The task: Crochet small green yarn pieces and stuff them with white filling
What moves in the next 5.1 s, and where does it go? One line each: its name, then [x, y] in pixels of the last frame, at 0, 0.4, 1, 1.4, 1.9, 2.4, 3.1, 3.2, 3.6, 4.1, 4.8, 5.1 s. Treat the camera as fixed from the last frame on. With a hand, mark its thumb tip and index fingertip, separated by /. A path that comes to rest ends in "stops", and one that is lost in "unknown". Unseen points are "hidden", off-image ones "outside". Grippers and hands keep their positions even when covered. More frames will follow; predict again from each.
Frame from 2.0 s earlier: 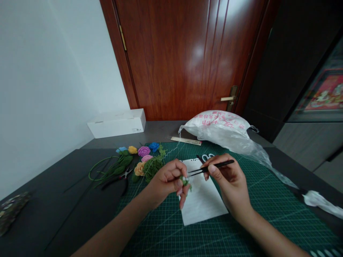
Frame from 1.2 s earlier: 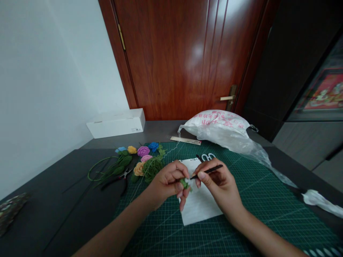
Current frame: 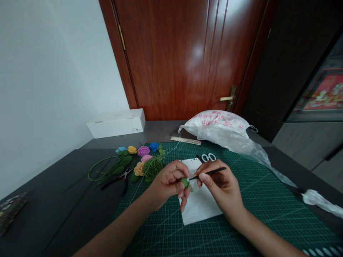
black tweezers: [208, 173] [214, 167] [208, 169] [217, 166] [212, 167] [207, 171] [210, 168] [210, 169] [215, 165] [210, 167] stops
right hand: [202, 173]/[203, 176] [211, 167]/[212, 169] [203, 169]/[205, 172] [213, 165]/[215, 167] [208, 165]/[211, 168] [202, 171]/[203, 172] [206, 166]/[209, 170] [204, 168]/[207, 172] [212, 164]/[214, 167] [207, 165]/[208, 169] [209, 166]/[211, 169] [206, 166]/[209, 170]

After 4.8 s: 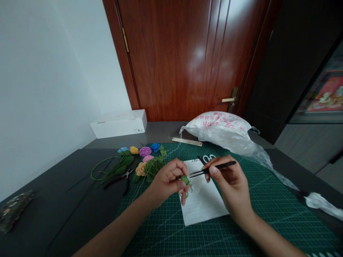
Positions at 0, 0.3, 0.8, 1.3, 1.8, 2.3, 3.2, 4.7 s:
black tweezers: [213, 169] [212, 169] [208, 172] [212, 170] [210, 173] [211, 170] [205, 178] [212, 170]
left hand: [189, 184]/[185, 176] [190, 186]/[185, 177] [189, 177]/[187, 175] [183, 168]/[183, 173] [185, 172]/[185, 175] [186, 170]/[185, 175] [188, 174]/[186, 179] [185, 169]/[183, 176]
right hand: [211, 166]/[213, 170] [207, 167]/[210, 170] [202, 173]/[202, 175] [208, 171]/[210, 170] [205, 173]/[206, 177] [206, 170]/[208, 170] [198, 178]/[199, 181] [208, 171]/[210, 172]

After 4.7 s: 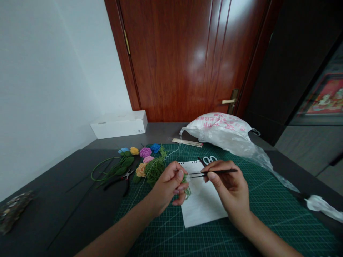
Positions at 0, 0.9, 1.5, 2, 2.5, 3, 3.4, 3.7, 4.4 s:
black tweezers: [213, 172] [207, 178] [209, 172] [214, 166] [212, 169] [209, 176] [218, 169] [212, 170] [212, 175]
left hand: [186, 171]/[184, 177] [189, 174]/[187, 179] [193, 182]/[189, 182] [187, 171]/[184, 174] [188, 173]/[185, 175] [190, 177]/[188, 180] [187, 174]/[186, 177] [189, 176]/[188, 178] [189, 178]/[189, 180]
right hand: [209, 173]/[211, 174] [198, 180]/[200, 182] [201, 172]/[200, 175] [209, 167]/[211, 166] [209, 168]/[210, 171] [202, 176]/[201, 180] [215, 168]/[215, 169] [209, 170]/[210, 172] [205, 177]/[203, 177]

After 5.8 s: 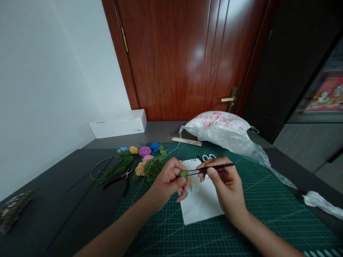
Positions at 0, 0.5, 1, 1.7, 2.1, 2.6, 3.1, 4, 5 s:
black tweezers: [211, 168] [212, 169] [209, 172] [208, 168] [213, 166] [212, 156] [201, 171] [207, 171] [207, 160]
small green crochet piece: [184, 175] [184, 175] [185, 176] [187, 176] [184, 172] [169, 158] [191, 189] [186, 175] [181, 169]
large clump of white filling: hidden hidden hidden hidden hidden [188, 176] [188, 170] [178, 162] [175, 159]
left hand: [187, 179]/[183, 174] [188, 178]/[182, 174] [183, 165]/[190, 172] [188, 170]/[187, 177] [184, 168]/[186, 170] [170, 155]/[173, 159] [195, 184]/[198, 188] [187, 171]/[190, 172] [183, 167]/[187, 166]
right hand: [208, 169]/[208, 169] [207, 169]/[207, 171] [202, 173]/[199, 174] [200, 171]/[198, 172] [210, 164]/[209, 165] [208, 157]/[205, 163] [202, 180]/[197, 177] [196, 168]/[199, 172] [201, 161]/[198, 166]

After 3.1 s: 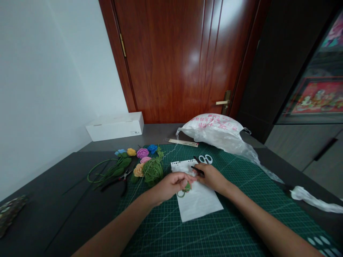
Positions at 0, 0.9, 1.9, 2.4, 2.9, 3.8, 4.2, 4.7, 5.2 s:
black tweezers: [197, 171] [202, 169] [203, 159] [198, 171] [198, 170] [196, 169] [199, 168] [197, 170] [202, 163]
small green crochet piece: [188, 186] [183, 173] [179, 168] [186, 172] [185, 174] [190, 179] [186, 172] [180, 170] [179, 170]
large clump of white filling: [185, 169] [175, 161] [172, 157] stops
left hand: [192, 181]/[195, 186] [184, 169]/[187, 171] [181, 166]/[184, 165] [188, 171]/[188, 172] [190, 176]/[187, 173] [186, 172]/[189, 173] [191, 175]/[187, 173] [186, 176]/[184, 170] [186, 173]/[184, 172]
right hand: [198, 179]/[194, 176] [193, 166]/[195, 170] [197, 160]/[194, 165] [184, 175]/[190, 178] [187, 172]/[188, 175] [185, 171]/[190, 176] [187, 170]/[189, 175] [186, 173]/[189, 177] [191, 166]/[191, 166]

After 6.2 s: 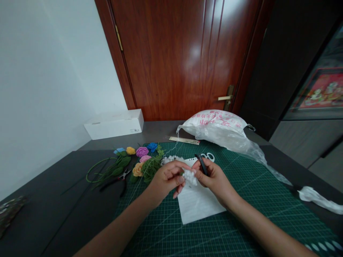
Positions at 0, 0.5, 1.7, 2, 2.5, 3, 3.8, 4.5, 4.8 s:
left hand: [189, 178]/[188, 171] [191, 181]/[192, 175] [187, 178]/[182, 175] [186, 180]/[182, 175] [187, 181]/[183, 175] [186, 186]/[186, 182] [188, 184]/[182, 181] stops
right hand: [189, 172]/[193, 171] [190, 171]/[193, 174] [201, 166]/[203, 166] [201, 167]/[203, 168] [199, 171]/[201, 171] [197, 170]/[199, 172] [200, 169]/[202, 171] [206, 164]/[207, 165] [203, 166]/[204, 169]

